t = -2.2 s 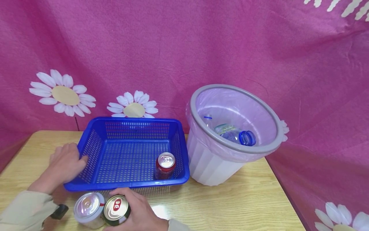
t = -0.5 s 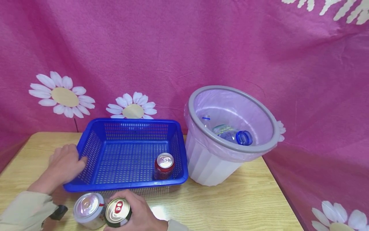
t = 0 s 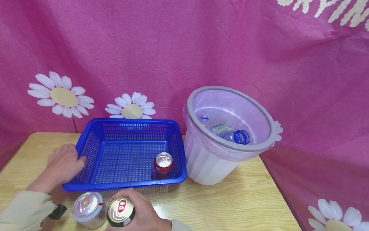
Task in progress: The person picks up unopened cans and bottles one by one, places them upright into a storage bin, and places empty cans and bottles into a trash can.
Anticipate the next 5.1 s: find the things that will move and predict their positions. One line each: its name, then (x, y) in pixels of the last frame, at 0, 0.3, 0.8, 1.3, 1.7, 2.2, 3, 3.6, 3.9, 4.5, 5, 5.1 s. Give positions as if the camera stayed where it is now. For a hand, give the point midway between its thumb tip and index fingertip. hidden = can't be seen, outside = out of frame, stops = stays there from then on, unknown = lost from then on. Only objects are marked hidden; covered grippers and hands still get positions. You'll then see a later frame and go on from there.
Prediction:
dark green can with gold top: (121, 213) (124, 211) (128, 209) (132, 200) (137, 192) (141, 182) (145, 170) (145, 166) (144, 164) (142, 162) stops
right hand: (116, 210) (119, 209) (122, 206) (126, 196) (131, 188) (135, 179) (139, 165) (140, 160) (140, 158) (137, 157) stops

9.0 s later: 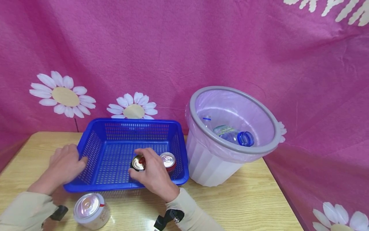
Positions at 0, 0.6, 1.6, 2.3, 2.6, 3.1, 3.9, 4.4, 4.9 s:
right hand: (137, 159) (137, 158) (127, 176) (118, 192) (115, 197) (109, 204) (102, 205) (99, 205) (95, 207)

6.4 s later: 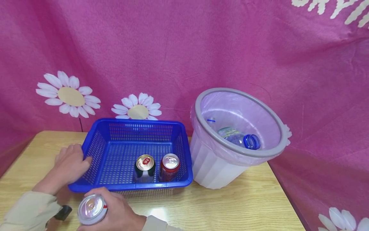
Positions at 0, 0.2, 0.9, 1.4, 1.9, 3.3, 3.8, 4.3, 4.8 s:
white can with silver top and clear lid: (94, 212) (94, 213) (94, 218) (96, 216) (99, 213) (105, 185) (110, 175) (110, 168) (109, 166)
right hand: (91, 209) (92, 210) (95, 213) (96, 212) (97, 209) (100, 182) (105, 171) (106, 164) (106, 162)

